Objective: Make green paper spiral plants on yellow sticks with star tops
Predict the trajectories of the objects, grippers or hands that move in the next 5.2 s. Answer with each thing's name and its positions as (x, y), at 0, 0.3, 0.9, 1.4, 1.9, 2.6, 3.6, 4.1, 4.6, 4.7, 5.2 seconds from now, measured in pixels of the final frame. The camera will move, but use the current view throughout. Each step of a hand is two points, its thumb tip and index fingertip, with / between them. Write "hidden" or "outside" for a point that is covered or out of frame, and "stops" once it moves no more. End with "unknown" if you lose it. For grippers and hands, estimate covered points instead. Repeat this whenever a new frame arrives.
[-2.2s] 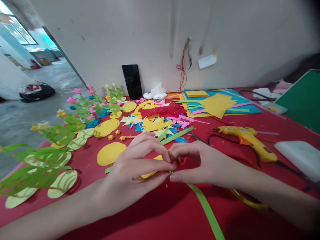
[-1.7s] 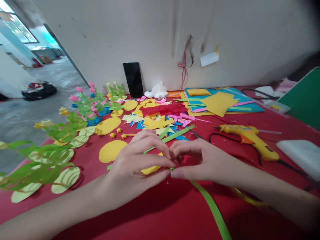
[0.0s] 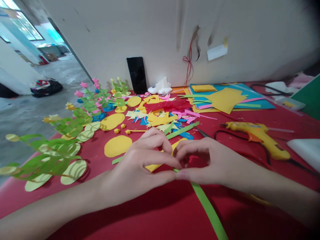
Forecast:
green paper strip: (201, 195) (207, 196) (198, 196) (199, 197) (201, 197) (205, 197) (205, 193) (194, 191) (196, 193) (200, 196) (209, 197)
left hand: (180, 170)/(180, 174) (178, 172)/(184, 181) (174, 168)/(175, 174) (177, 171)/(177, 180) (180, 177)/(178, 187) (180, 182)/(179, 189) (178, 174)/(180, 184) (181, 182)/(162, 174) (180, 181)/(164, 178) (176, 176)/(163, 179) (180, 181)/(180, 183)
right hand: (177, 179)/(178, 173) (179, 182)/(179, 176) (178, 181)/(177, 174) (179, 186)/(177, 176) (179, 187)/(181, 181) (178, 190)/(177, 184) (180, 185)/(172, 158) unknown

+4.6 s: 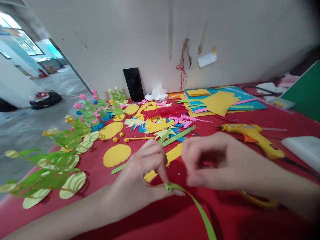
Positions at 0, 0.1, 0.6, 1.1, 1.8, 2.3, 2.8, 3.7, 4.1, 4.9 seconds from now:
green paper strip: (193, 199) (196, 202) (206, 202) (207, 205) (195, 212) (207, 205) (212, 203) (188, 214) (177, 192) (193, 211)
left hand: (178, 188)/(161, 186) (174, 182)/(161, 187) (178, 188)/(178, 189) (174, 178)/(172, 188) (178, 180)/(179, 186) (174, 180)/(165, 187) (177, 184)/(179, 191) (177, 184)/(171, 196) (166, 169)/(166, 185) (176, 182)/(165, 190)
right hand: (181, 184)/(180, 177) (173, 199)/(171, 177) (177, 202)/(180, 190) (181, 209)/(176, 187) (174, 194)/(171, 186) (174, 212)/(175, 188) (174, 200)/(177, 190) (166, 212)/(175, 188) (139, 233)/(156, 174) (170, 201)/(175, 192)

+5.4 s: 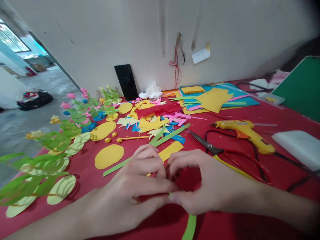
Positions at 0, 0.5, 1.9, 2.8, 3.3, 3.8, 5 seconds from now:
green paper strip: (191, 219) (184, 210) (189, 208) (166, 193) (168, 197) (170, 207) (167, 204)
left hand: (172, 194)/(176, 201) (169, 183)/(164, 195) (167, 183)/(168, 196) (170, 189)/(166, 198) (168, 190)/(169, 198) (172, 206)/(176, 220) (172, 199)/(169, 210)
right hand: (173, 202)/(171, 192) (162, 199)/(166, 188) (167, 204)/(167, 190) (166, 202)/(168, 194) (170, 209)/(168, 193) (172, 223)/(170, 206) (169, 218)/(167, 199)

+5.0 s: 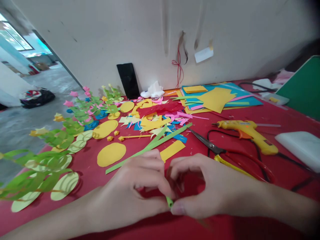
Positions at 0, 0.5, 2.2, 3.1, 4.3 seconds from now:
green paper strip: (170, 202) (173, 205) (185, 232) (175, 193) (173, 194)
left hand: (174, 197)/(171, 208) (173, 204)/(174, 220) (186, 231)/(182, 225) (177, 194)/(179, 197) (172, 189)/(180, 196)
right hand: (172, 216)/(170, 197) (173, 217)/(171, 202) outside (174, 203)/(174, 195) (175, 209)/(172, 195)

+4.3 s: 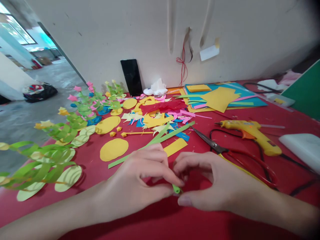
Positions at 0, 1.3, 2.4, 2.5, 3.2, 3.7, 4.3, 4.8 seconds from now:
green paper strip: (177, 189) (177, 192) (174, 193) (177, 192) (174, 188) (174, 183) (180, 162) (160, 175)
left hand: (176, 184)/(183, 191) (182, 195)/(182, 197) (180, 194)/(180, 194) (179, 190)/(184, 192) (178, 185)/(175, 191) (175, 181)/(182, 182) (175, 167)/(180, 151) (173, 155)/(178, 161)
right hand: (178, 203)/(176, 190) (176, 198)/(180, 197) (176, 203)/(176, 195) (180, 204)/(177, 192) (174, 198)/(176, 192) (177, 195)/(171, 181) (185, 167)/(179, 161) (186, 165)/(178, 156)

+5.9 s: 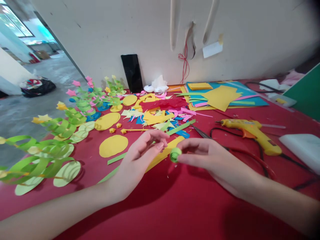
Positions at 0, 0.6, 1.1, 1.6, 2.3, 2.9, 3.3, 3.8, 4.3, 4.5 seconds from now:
green paper strip: (175, 155) (180, 149) (180, 150) (180, 152) (182, 144) (195, 132) (185, 152) (186, 151) (182, 139) (184, 135)
left hand: (162, 142)/(167, 140) (171, 162)/(173, 161) (171, 160)/(173, 159) (167, 161)/(171, 163) (162, 157)/(165, 161) (166, 153)/(171, 138) (172, 164)/(182, 153) (178, 163)/(186, 139) (167, 149)/(175, 142) (166, 146)/(171, 138)
right hand: (175, 160)/(175, 156) (186, 150)/(186, 151) (185, 150)/(184, 147) (183, 156)/(183, 152) (196, 140)/(195, 140) (202, 131)/(204, 134) (185, 159)/(188, 159) (188, 156)/(189, 154) (190, 143)/(195, 142) (195, 136)/(201, 138)

